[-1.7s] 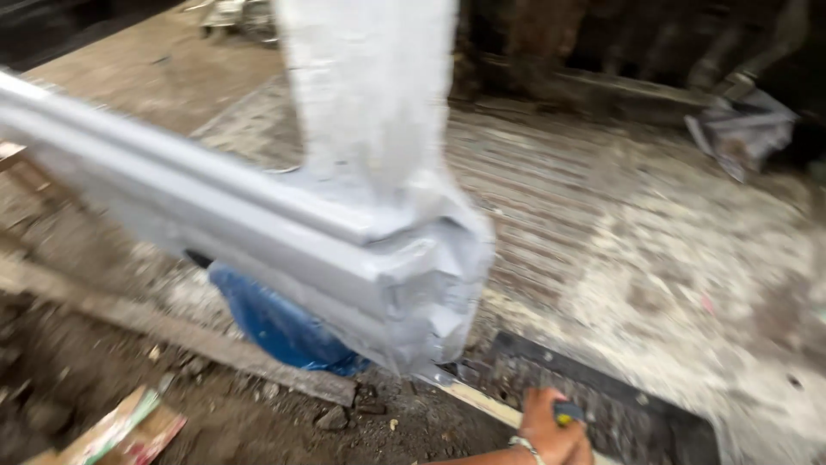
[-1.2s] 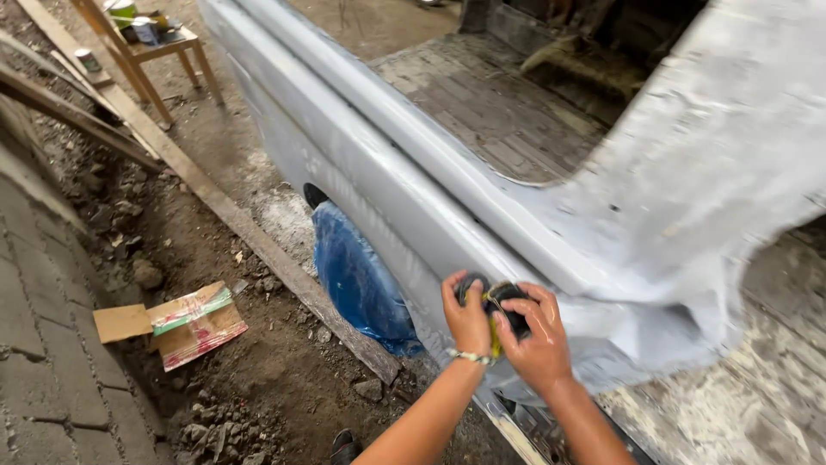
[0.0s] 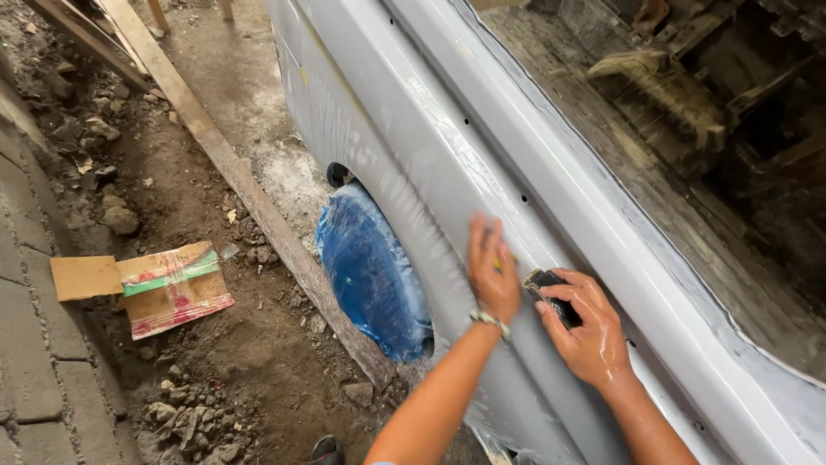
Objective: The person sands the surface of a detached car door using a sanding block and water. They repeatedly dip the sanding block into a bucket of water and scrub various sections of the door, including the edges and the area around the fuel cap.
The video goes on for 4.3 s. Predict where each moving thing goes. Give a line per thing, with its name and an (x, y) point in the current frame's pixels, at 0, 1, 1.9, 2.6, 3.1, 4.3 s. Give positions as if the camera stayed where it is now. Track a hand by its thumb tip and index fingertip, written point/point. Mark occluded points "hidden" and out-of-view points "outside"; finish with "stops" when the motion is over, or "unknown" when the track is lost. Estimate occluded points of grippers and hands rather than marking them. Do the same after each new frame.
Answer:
black sanding block with sandpaper: (552, 294) (546, 305) hidden (381, 80) (368, 63) outside
gray and yellow rag: (498, 266) hidden (450, 243) (396, 152) (384, 133) (358, 93)
left hand: (496, 241)/(489, 216) (503, 341)/(486, 322) (445, 231)/(434, 221) (395, 152)/(383, 142) (357, 85)/(349, 78) (339, 63)/(337, 60)
right hand: (541, 307)/(546, 290) (535, 317)/(541, 302) (473, 252)/(468, 244) (383, 100)/(377, 91) (370, 73)/(363, 66) outside

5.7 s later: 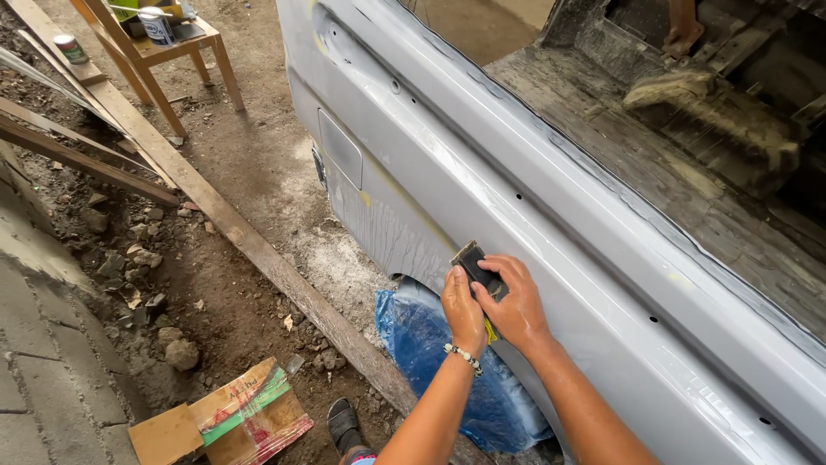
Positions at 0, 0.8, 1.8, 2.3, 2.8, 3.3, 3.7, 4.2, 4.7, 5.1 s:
black sanding block with sandpaper: (478, 269) (443, 234) (434, 225) (449, 238) (467, 257) (426, 219) (423, 215) (422, 209) (451, 240) (475, 265)
gray and yellow rag: (489, 325) (454, 288) (442, 178) (451, 182) (445, 184) (444, 190) (442, 205) (449, 216) (451, 216) (453, 227)
left hand: (455, 270)/(475, 269) (423, 237)/(433, 225) (442, 231)/(427, 223) (453, 237)/(444, 236) (469, 259)/(461, 254) (434, 225)/(431, 224) (433, 224)/(427, 221) (434, 220)/(429, 218) (456, 246)/(449, 242) (472, 260)/(463, 258)
right hand: (477, 287)/(482, 264) (453, 270)/(455, 251) (458, 200)/(445, 179) (461, 202)/(449, 183) (451, 206)/(443, 184) (455, 208)/(440, 199) (451, 207)/(456, 202) (454, 207)/(455, 197) (455, 209)/(458, 205) (463, 213)/(458, 213)

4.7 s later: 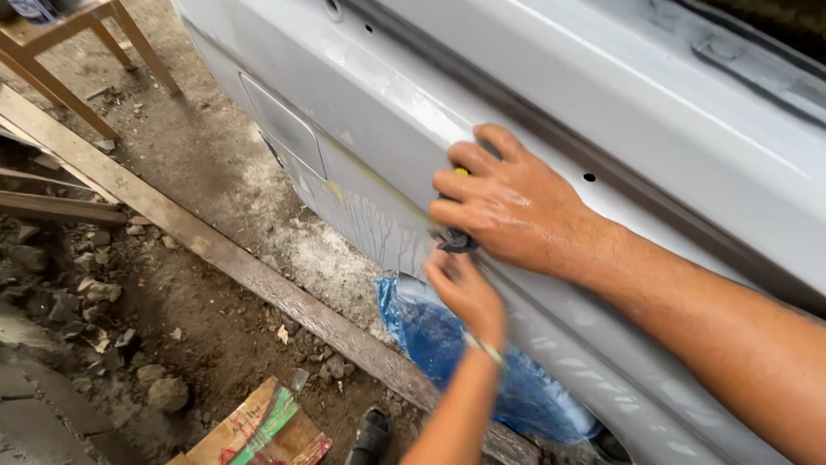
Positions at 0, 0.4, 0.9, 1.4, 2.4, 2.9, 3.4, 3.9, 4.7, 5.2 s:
black sanding block with sandpaper: (458, 251) (498, 283) (441, 241) (428, 227) hidden hidden (505, 293) (413, 226) (431, 217) (436, 247)
gray and yellow rag: (458, 238) (464, 255) (476, 271) (467, 262) (464, 262) (462, 256) (466, 255) (449, 255) (435, 232) (431, 232)
left hand: (466, 258)/(455, 252) (492, 277)/(479, 273) (453, 248)/(443, 244) (455, 249)/(443, 242) (481, 271)/(467, 263) (495, 287)/(477, 282) (510, 295)/(485, 278) (435, 239)/(417, 220) (446, 249)/(432, 223) (453, 249)/(434, 232)
right hand: (464, 224)/(467, 218) (477, 229)/(468, 229) (481, 237)/(467, 245) (480, 241)/(466, 247) (484, 235)/(472, 241) (483, 234)/(481, 243) (490, 238)/(472, 248) (478, 243)/(462, 245) (466, 264)/(402, 261) (443, 256)/(433, 236)

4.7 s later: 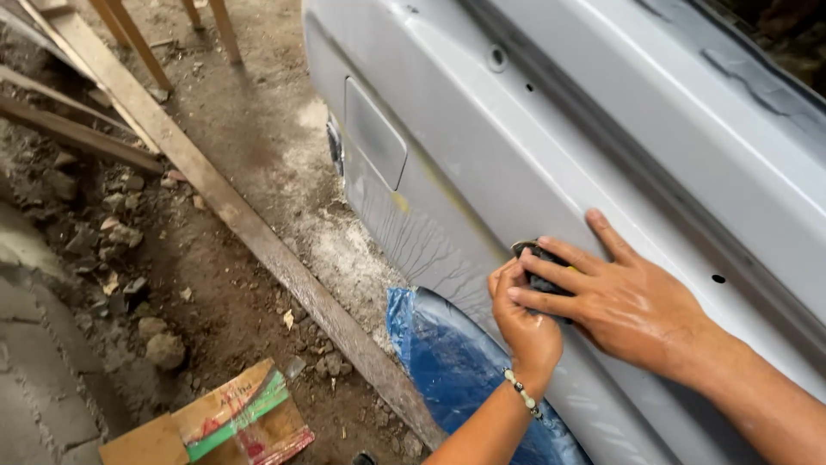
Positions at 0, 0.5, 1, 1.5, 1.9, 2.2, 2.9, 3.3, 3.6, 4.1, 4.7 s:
black sanding block with sandpaper: (524, 252) (518, 279) (473, 216) (401, 134) (408, 149) (396, 130) (409, 147) (425, 167) (415, 159) (469, 220) (476, 233)
gray and yellow rag: (549, 271) (538, 269) (483, 156) (480, 139) (483, 142) (481, 142) (479, 139) (475, 142) (476, 138) (479, 147) (479, 150)
left hand: (532, 284)/(524, 257) (535, 286)/(519, 264) (476, 211)/(465, 197) (420, 151)/(410, 142) (429, 163)/(418, 152) (418, 151)/(408, 141) (428, 163)/(416, 152) (436, 176)/(423, 163) (436, 181)/(429, 174) (487, 237)/(476, 225) (501, 258)/(491, 248)
right hand: (570, 307)/(512, 291) (544, 294)/(540, 274) (484, 182)/(483, 154) (479, 164)/(478, 140) (480, 163)/(480, 140) (477, 165)/(477, 143) (472, 161)/(474, 140) (470, 166)/(472, 144) (468, 158)/(472, 138) (471, 159)/(475, 142) (469, 160)/(479, 144)

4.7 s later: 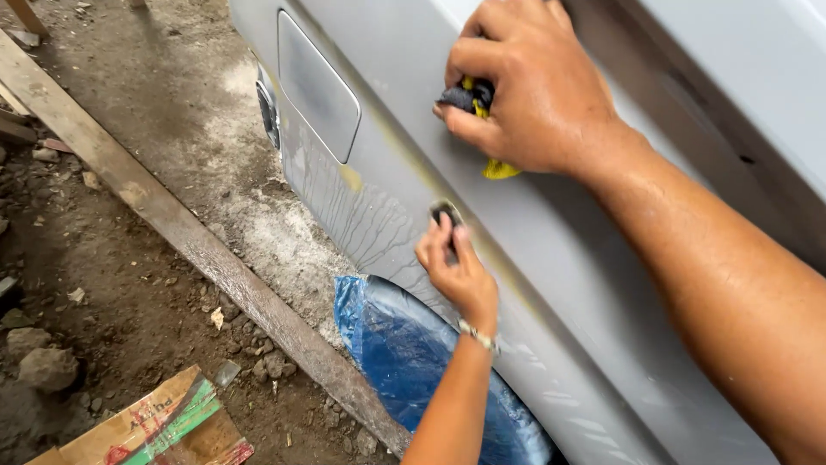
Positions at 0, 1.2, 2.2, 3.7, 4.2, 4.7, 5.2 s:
black sanding block with sandpaper: (447, 218) (352, 88) (292, 24) (344, 185) (331, 179) (328, 180) (338, 183)
gray and yellow rag: (470, 103) (424, 58) outside outside outside outside outside
left hand: (478, 249)/(464, 237) (377, 112)/(364, 96) (315, 37)/(303, 28) (353, 191)/(344, 185) (339, 178)/(332, 180) (340, 185)/(334, 183) (348, 186)/(342, 181)
right hand: (455, 118)/(471, 94) (422, 87)/(408, 44) outside (353, 13)/outside (349, 14)/outside (346, 10)/outside (345, 50)/(335, 44)

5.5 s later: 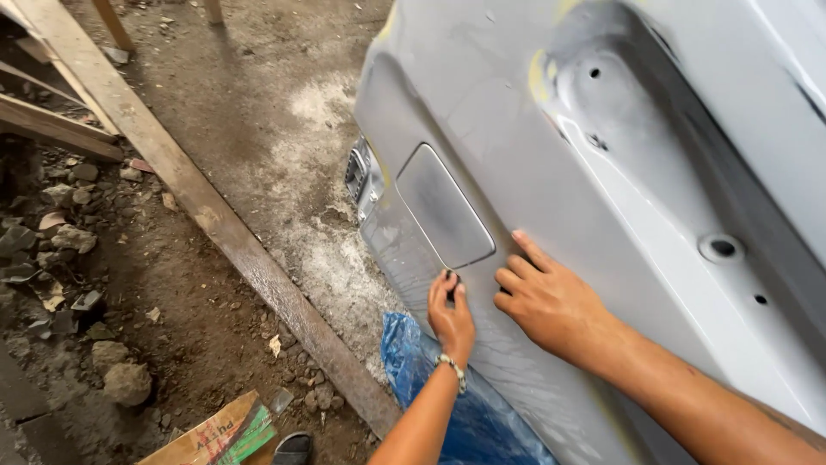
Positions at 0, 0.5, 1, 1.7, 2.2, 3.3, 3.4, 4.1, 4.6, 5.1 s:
black sanding block with sandpaper: (452, 280) (436, 269) (438, 269) (430, 259) (438, 282) (421, 266) stops
gray and yellow rag: (560, 237) (533, 266) (510, 291) (512, 288) (513, 310) (510, 295) stops
left hand: (454, 281)/(448, 271) (441, 267)/(437, 260) (445, 266)/(442, 263) (437, 261)/(435, 260) (445, 276)/(442, 278) (444, 266)/(432, 265) (444, 266)/(435, 265) (445, 265)/(443, 270) (438, 262)/(435, 269) (442, 263)/(436, 268)
right hand: (518, 300)/(520, 303) (523, 292)/(504, 289) (526, 299)/(506, 293) (525, 296)/(507, 294) (528, 312)/(508, 308) (532, 316)/(510, 305) stops

